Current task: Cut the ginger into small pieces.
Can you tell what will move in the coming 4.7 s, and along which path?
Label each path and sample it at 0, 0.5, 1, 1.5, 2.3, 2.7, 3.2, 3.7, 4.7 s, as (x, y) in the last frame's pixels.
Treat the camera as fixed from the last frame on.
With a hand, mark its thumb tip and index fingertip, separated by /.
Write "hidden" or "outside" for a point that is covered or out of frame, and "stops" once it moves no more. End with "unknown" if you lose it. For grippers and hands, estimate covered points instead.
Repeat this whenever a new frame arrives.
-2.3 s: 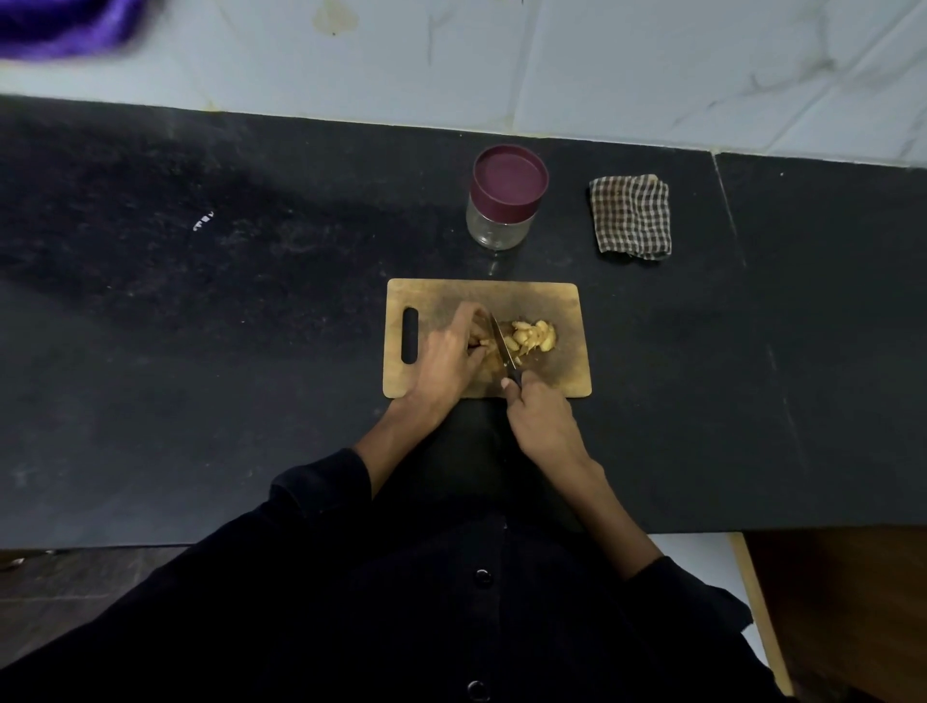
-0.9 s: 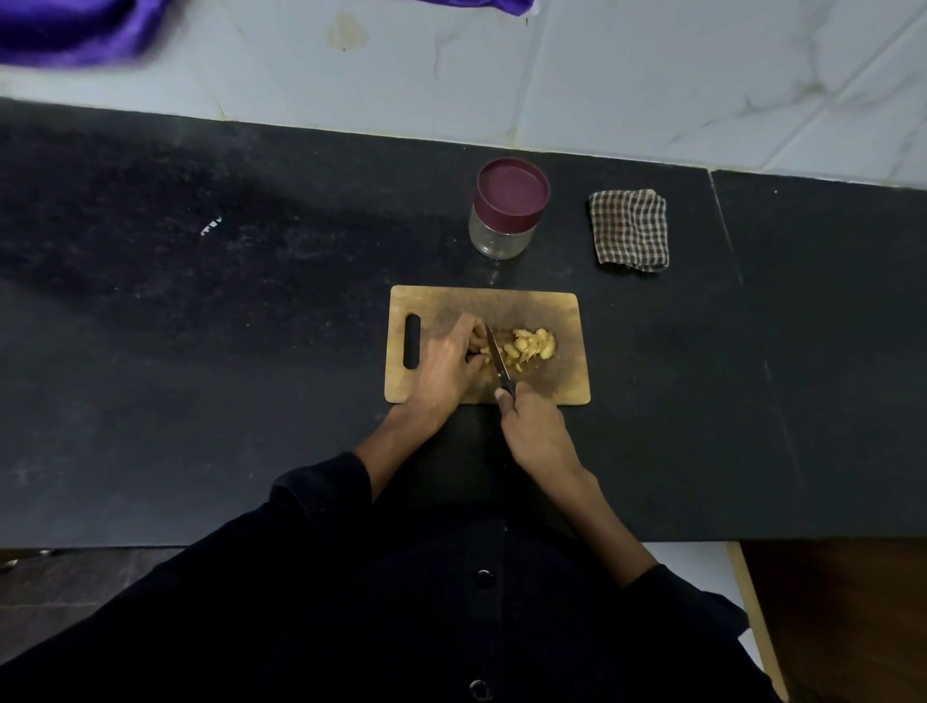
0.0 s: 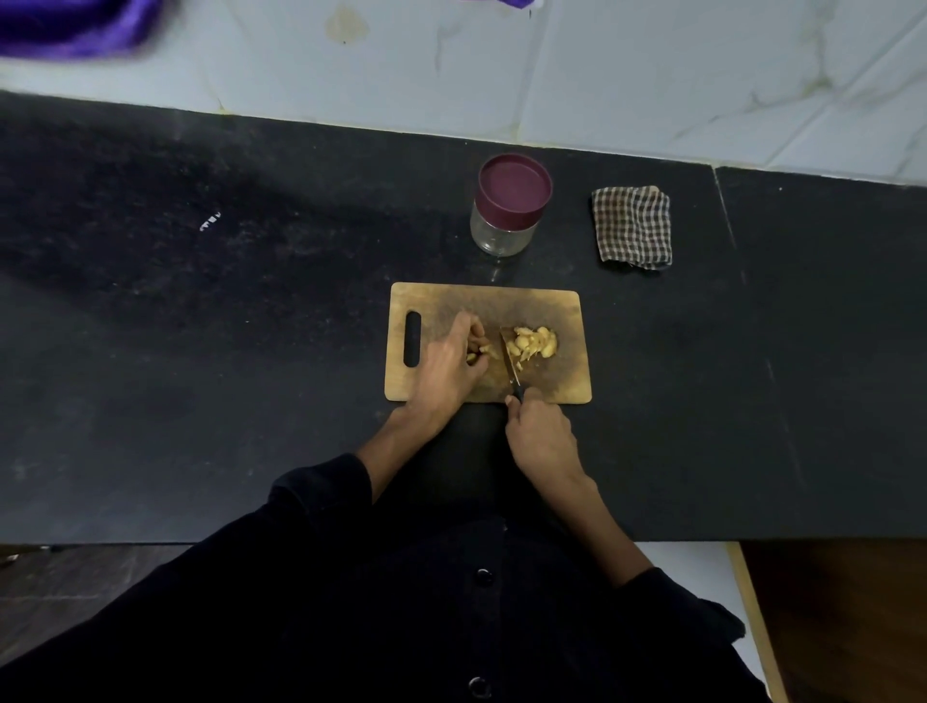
black-handled knife: (516, 380) (504, 369) (504, 364) (505, 382) (503, 371) (508, 367) (512, 371) (512, 370) (507, 379)
left hand: (486, 356)/(479, 336) (481, 353)/(482, 335) (477, 350)/(478, 337) (470, 348)/(477, 338) (475, 347)/(481, 331) (480, 349)/(492, 340) (488, 351)/(495, 341) (484, 351)/(492, 343) (480, 358)/(487, 353)
right hand: (510, 394)/(515, 405) (500, 381)/(507, 391) (498, 374)/(503, 385) (501, 396)/(507, 405) (496, 382)/(501, 393) (501, 380)/(505, 388) (506, 385)/(512, 397) (505, 384)/(511, 397) (502, 394)/(511, 402)

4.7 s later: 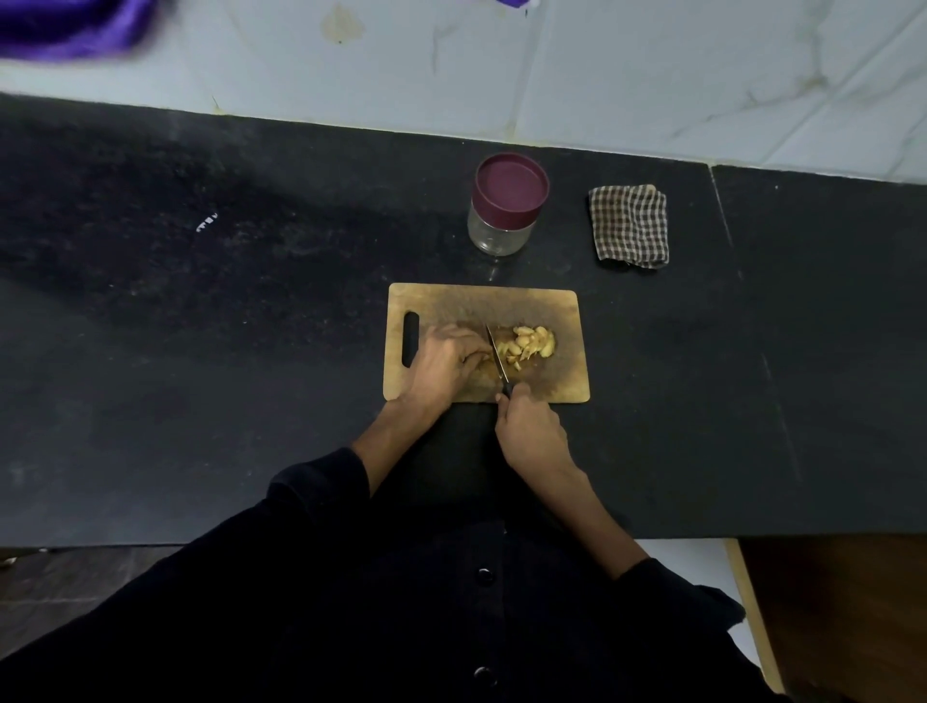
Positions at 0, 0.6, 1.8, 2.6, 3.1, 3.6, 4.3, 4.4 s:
left hand: (478, 358)/(485, 353) (482, 355)/(488, 347) (479, 355)/(483, 349) (480, 356)/(484, 352) (491, 361)/(492, 346) (477, 340)/(488, 333) (464, 358)/(466, 349) (465, 358)/(467, 347)

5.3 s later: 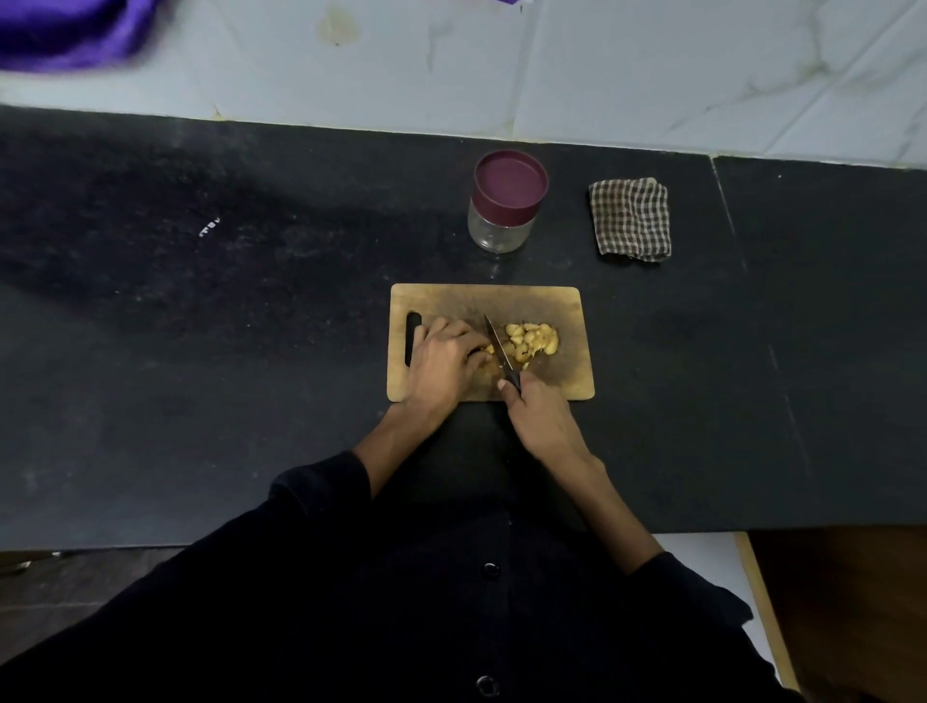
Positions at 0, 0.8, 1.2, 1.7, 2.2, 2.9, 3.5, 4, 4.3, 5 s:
black-handled knife: (508, 367) (515, 388) (515, 370) (504, 368) (525, 390) (502, 368) (513, 394) (499, 372) stops
right hand: (501, 378)/(508, 394) (509, 397)/(516, 409) (505, 382)/(511, 395) (497, 382)/(506, 392) (516, 401)/(523, 412) (494, 378)/(505, 389) (509, 402)/(517, 415) (492, 383)/(502, 393) stops

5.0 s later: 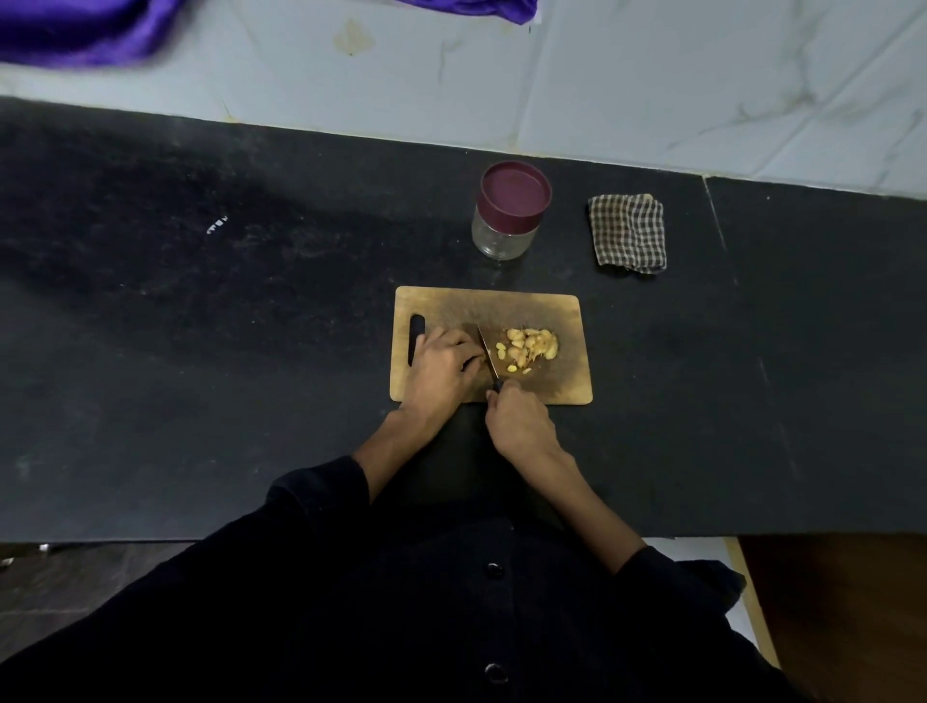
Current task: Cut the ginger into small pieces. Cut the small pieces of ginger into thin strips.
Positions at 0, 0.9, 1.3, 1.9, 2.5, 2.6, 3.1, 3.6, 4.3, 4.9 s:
black-handled knife: (494, 377) (531, 388) (556, 372) (592, 373) (522, 376) (508, 372) (521, 352) (506, 354) (536, 373) (552, 368)
pile of cut ginger pieces: (529, 346) (529, 346) (529, 346) (529, 346) (495, 347) (482, 342) (471, 338) (479, 335) stops
left hand: (474, 362)/(477, 356) (474, 349)/(483, 333) (507, 365)/(499, 371) (524, 405)/(537, 382) (499, 400)/(507, 363) (487, 395)/(495, 360) (451, 391)/(478, 370) (453, 361)/(476, 326) (441, 358)/(455, 322) (475, 310)/(471, 306)
right hand: (491, 390)/(499, 398) (525, 402)/(527, 420) (558, 388)/(562, 390) (592, 395)/(589, 378) (518, 394)/(519, 366) (508, 390)/(509, 360) (522, 370)/(522, 337) (508, 369)/(505, 339) (537, 392)/(531, 366) (551, 387)/(544, 361)

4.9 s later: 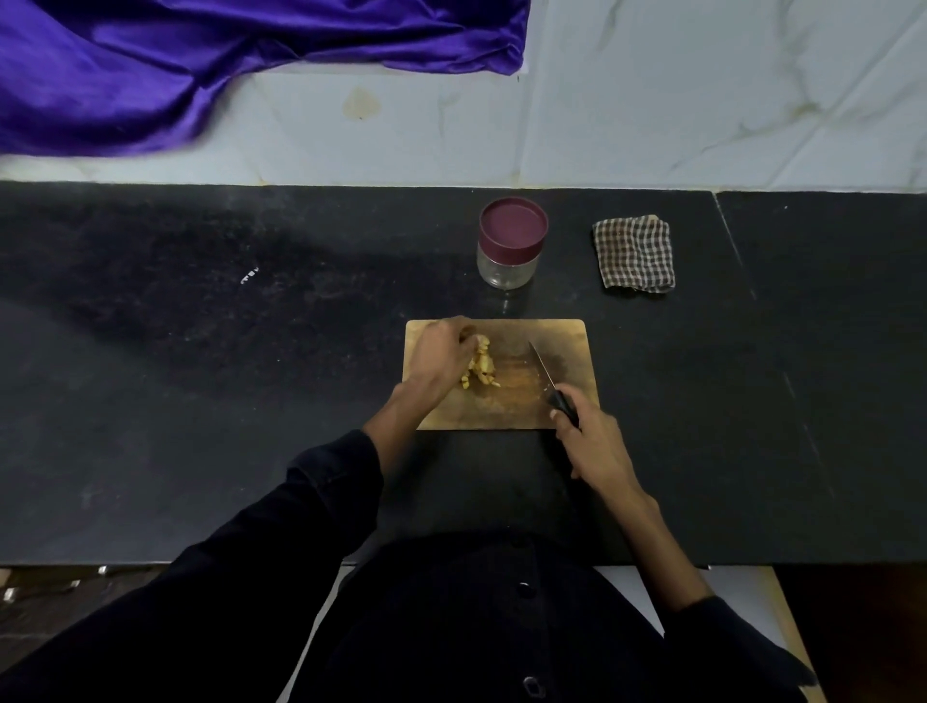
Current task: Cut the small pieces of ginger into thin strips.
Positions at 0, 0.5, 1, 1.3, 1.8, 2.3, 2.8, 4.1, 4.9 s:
black-handled knife: (556, 391) (551, 393) (573, 395) (565, 395) (566, 406) (563, 406) (563, 405) (556, 416) (565, 398)
left hand: (479, 339)/(476, 335) (468, 330)/(475, 325) (522, 365)/(528, 365) (511, 363)/(525, 350) (454, 380)/(461, 363) (441, 365)/(446, 357) (452, 357)/(455, 359) (514, 381)/(522, 368) (519, 378)/(529, 363)
right hand: (556, 410)/(549, 385) (553, 412)/(547, 386) (573, 414)/(568, 389) (569, 415)/(563, 391) (567, 425)/(564, 405) (566, 426)/(563, 405) (564, 426)/(562, 404) (557, 435)/(552, 418) (563, 413)/(558, 399)

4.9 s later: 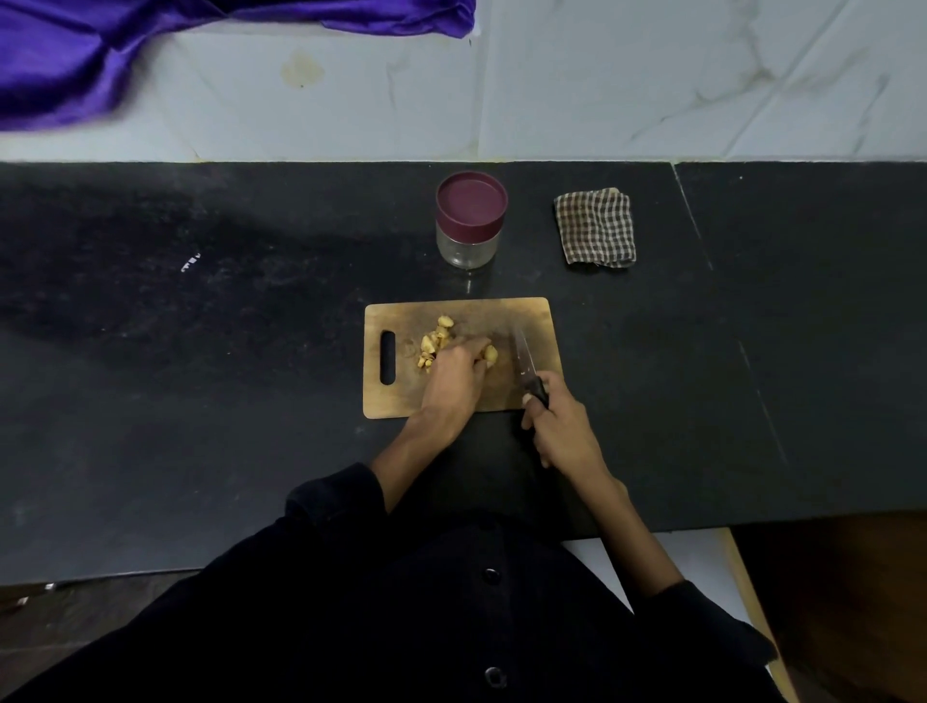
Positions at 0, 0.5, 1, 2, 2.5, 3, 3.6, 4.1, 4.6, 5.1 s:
black-handled knife: (530, 378) (516, 381) (511, 381) (514, 381) (510, 379) (509, 388) (526, 398) (527, 417) (514, 389) (506, 384)
left hand: (483, 361)/(493, 344) (485, 359)/(491, 347) (485, 358)/(492, 352) (479, 365)/(487, 358) (477, 369)/(484, 369) stops
right hand: (528, 394)/(523, 380) (512, 400)/(509, 388) (509, 398)/(506, 385) (510, 396)/(509, 388) (506, 392)/(512, 401) (507, 407)/(513, 414) (524, 411)/(526, 419) (526, 425)/(527, 446) (509, 402)/(514, 422) (499, 396)/(506, 410)

